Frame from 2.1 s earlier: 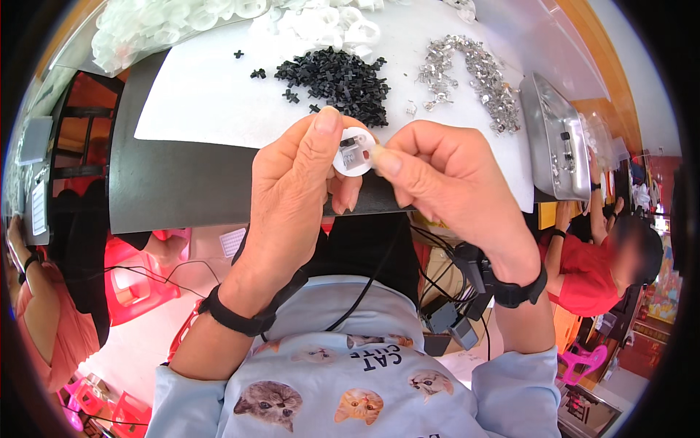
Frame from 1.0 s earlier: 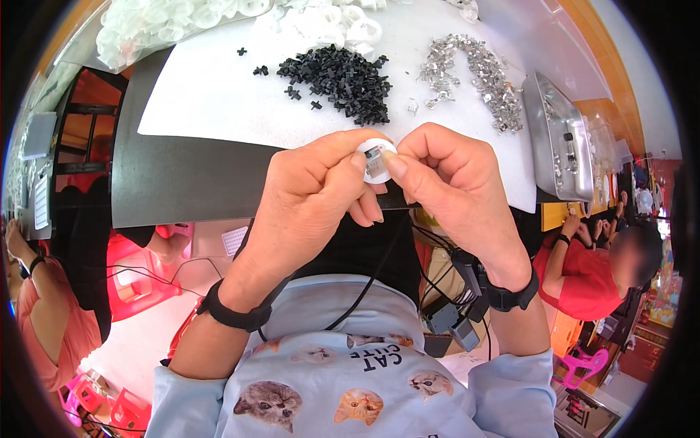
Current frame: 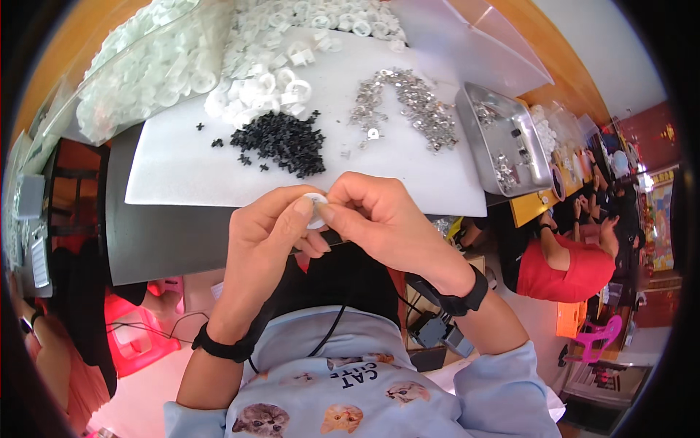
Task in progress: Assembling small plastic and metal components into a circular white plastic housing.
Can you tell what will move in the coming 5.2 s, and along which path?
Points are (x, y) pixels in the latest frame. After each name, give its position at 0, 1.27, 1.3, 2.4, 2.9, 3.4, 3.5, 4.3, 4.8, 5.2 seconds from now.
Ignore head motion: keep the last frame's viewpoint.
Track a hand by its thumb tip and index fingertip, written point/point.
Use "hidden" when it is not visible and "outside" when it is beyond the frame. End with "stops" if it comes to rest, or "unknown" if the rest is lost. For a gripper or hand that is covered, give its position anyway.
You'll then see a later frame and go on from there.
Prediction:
round white plastic housing: hidden hidden hidden (301, 173) (306, 191) (310, 198) (311, 204) (316, 197) (314, 195) (310, 195)
left hand: (304, 201)/(321, 196) (318, 206)/(330, 194) (319, 206)/(331, 194) (277, 171)/(307, 165) (285, 191)/(313, 171) (282, 181)/(312, 177) (282, 179)/(310, 183) (315, 212)/(315, 179) (310, 206)/(317, 174) (296, 196)/(317, 176)
right hand: (326, 206)/(337, 223) (391, 70)/(385, 68) (380, 79)/(375, 77) (334, 195)/(336, 180) (355, 195)/(350, 181) (375, 173)/(371, 164) (351, 183)/(350, 179) (337, 193)/(333, 211) (360, 152)/(374, 154) (357, 150)/(372, 148)

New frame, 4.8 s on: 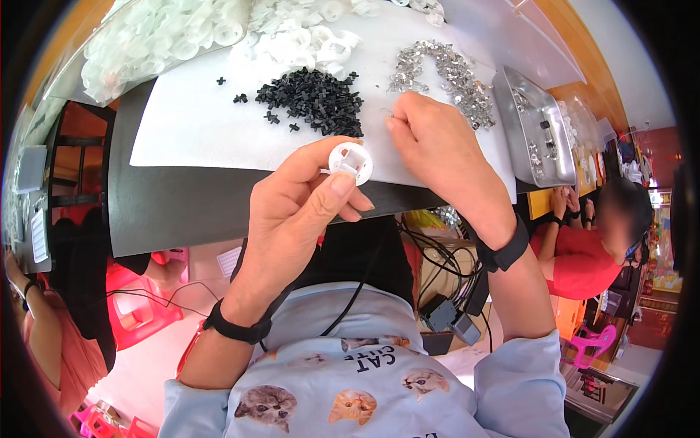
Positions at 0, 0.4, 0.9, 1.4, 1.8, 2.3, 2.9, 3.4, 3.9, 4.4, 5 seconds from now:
round white plastic housing: (350, 163) (344, 163) (342, 161) (341, 160) (340, 159) (345, 166) (344, 172) (348, 178) (350, 178) (353, 177) (348, 167)
small silver metal contact: (386, 117) (383, 114) (379, 115) (378, 124) (382, 126) (356, 157) (353, 178) (358, 189) (359, 189) (360, 190) (358, 171)
left hand: (347, 174)/(353, 141) (332, 162)/(351, 143) (333, 159)/(351, 140) (330, 158)/(348, 139) (321, 153)/(342, 137) (321, 151)/(351, 150) (318, 151)/(354, 155) (327, 152)/(358, 164) (323, 154)/(360, 162) (332, 156)/(362, 162) (337, 165)/(357, 152)
right hand: (395, 122)/(409, 126) (392, 120)/(408, 120) (402, 136)/(405, 131) (390, 128)/(397, 127) (392, 133)/(401, 132) (367, 170)/(373, 164) (373, 200)/(363, 180) (374, 185)/(376, 192) (378, 191)/(380, 188) (376, 187)/(383, 190) (358, 181)/(364, 182)

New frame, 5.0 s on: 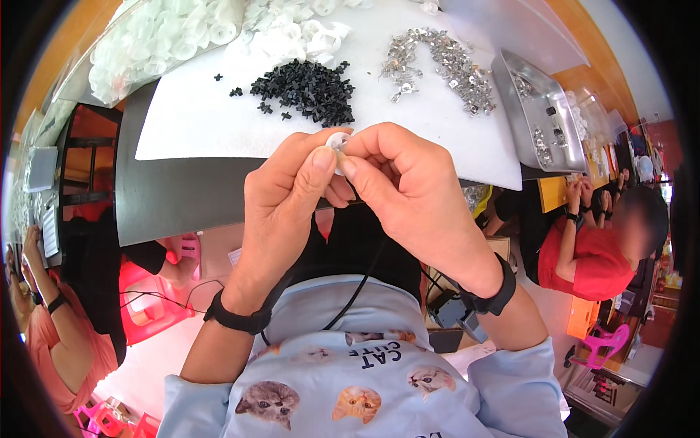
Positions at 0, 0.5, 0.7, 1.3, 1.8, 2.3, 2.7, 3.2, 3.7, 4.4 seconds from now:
round white plastic housing: (339, 151) (333, 152) (336, 152) (311, 144) (306, 141) (306, 139) (304, 138) (318, 144) (319, 152) (313, 159)
small silver metal contact: (340, 149) (330, 148) (325, 147) (313, 146) (307, 143) (307, 141) (305, 139) (319, 146) hidden hidden
small black cross-shaped plastic piece: hidden hidden hidden hidden hidden hidden (340, 122) (359, 131) (323, 142) hidden
left hand: (326, 148)/(349, 137) (327, 157)/(337, 131) (333, 160)/(337, 131) (287, 141)/(320, 127) (275, 136)/(313, 125) (274, 133)/(312, 121) (272, 135)/(311, 120) (282, 128)/(324, 129) (279, 123)/(325, 150) (289, 115)/(322, 171)
right hand: (349, 164)/(356, 166) (347, 164)/(344, 165) (347, 164)/(344, 164) (394, 127)/(386, 123) (389, 127)/(372, 115) (391, 132)/(370, 121) (363, 127)/(352, 119) (364, 121)/(366, 138) (327, 139)/(329, 146) (313, 142)/(317, 138)

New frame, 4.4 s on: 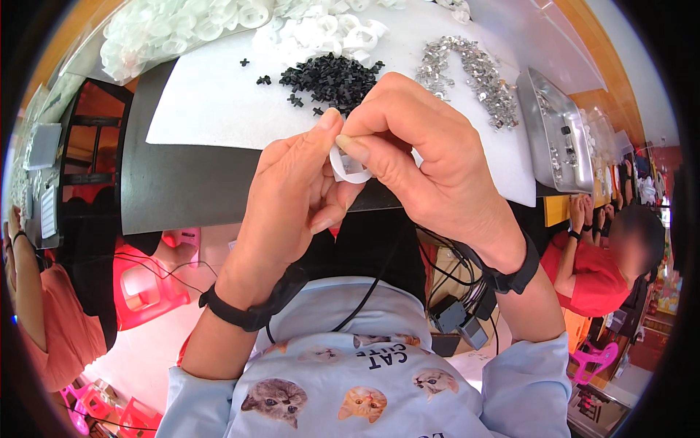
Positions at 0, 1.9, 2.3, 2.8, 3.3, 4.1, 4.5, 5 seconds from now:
round white plastic housing: (351, 161) (361, 163) (375, 158) (372, 158) (374, 164) (391, 175) (588, 62) hidden
small black cross-shaped plastic piece: hidden (354, 158) (369, 153) (366, 153) (370, 158) (387, 168) (587, 59) hidden
left hand: (330, 112)/(356, 174) (336, 123)/(370, 151) (350, 144)/(377, 142) (361, 158)/(378, 141) (354, 161)/(377, 150) (374, 162)/(378, 134) (369, 160)/(378, 143) (371, 161)/(385, 152)
right hand: (353, 144)/(359, 140) (376, 157)/(389, 180) (385, 153)/(394, 171) (382, 154)/(398, 175) (383, 164)/(399, 182) (407, 172)/(418, 189) (596, 74)/(590, 84) (444, 58)/(437, 47)

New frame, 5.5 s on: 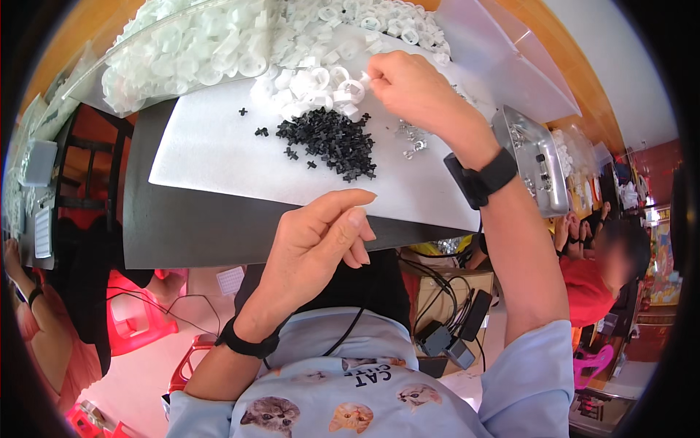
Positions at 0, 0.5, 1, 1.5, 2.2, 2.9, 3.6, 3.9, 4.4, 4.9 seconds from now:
round white plastic housing: (365, 79) (353, 188) (347, 190) (361, 198) (363, 201) (367, 200) (366, 203) stops
small silver metal contact: (419, 146) (419, 146) (419, 146) (419, 146) (404, 173) (384, 211) (369, 203) stops
left hand: (358, 211)/(371, 201) (328, 175)/(365, 179) (324, 188)/(351, 170) (345, 207)/(357, 179) (347, 207)/(359, 182) (347, 201)/(366, 186) (353, 201)/(365, 188) (346, 198)/(362, 187) (349, 205)/(358, 188) (348, 205)/(356, 185)
right hand: (380, 82)/(385, 86) (378, 219)/(375, 200) (412, 198)/(406, 186) (431, 172)/(426, 164) (418, 153)/(426, 158) (393, 206)/(394, 213) (378, 206)/(380, 205) (383, 216)/(376, 200) stops

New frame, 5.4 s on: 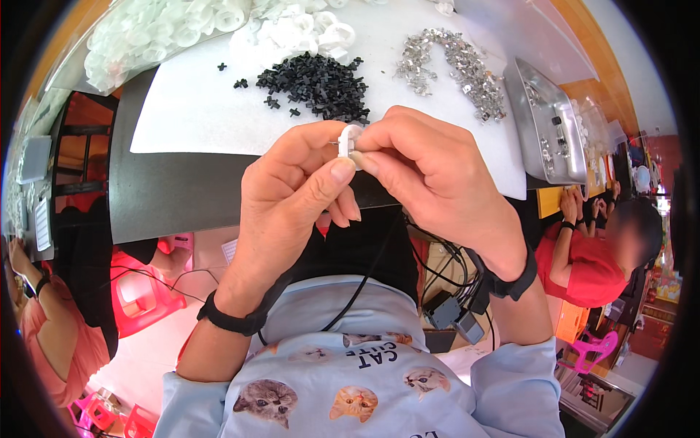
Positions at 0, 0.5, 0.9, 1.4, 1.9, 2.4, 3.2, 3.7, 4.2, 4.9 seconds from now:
left hand: (344, 160)/(349, 132) (339, 155)/(348, 134) (327, 145)/(349, 133) (324, 142)/(351, 126) (341, 150)/(352, 130) (336, 146)/(354, 132) (346, 150)/(358, 136) (339, 151)/(352, 136) (335, 152)/(348, 131) (337, 159)/(347, 137)
right hand: (369, 158)/(375, 153) (368, 156)/(376, 156) (371, 155)/(371, 155) (396, 150)/(394, 148) (367, 154)/(371, 152) (376, 159)/(377, 157) (373, 146)/(379, 158) (361, 151)/(365, 160) (364, 155)/(364, 161) (355, 160)/(357, 162)

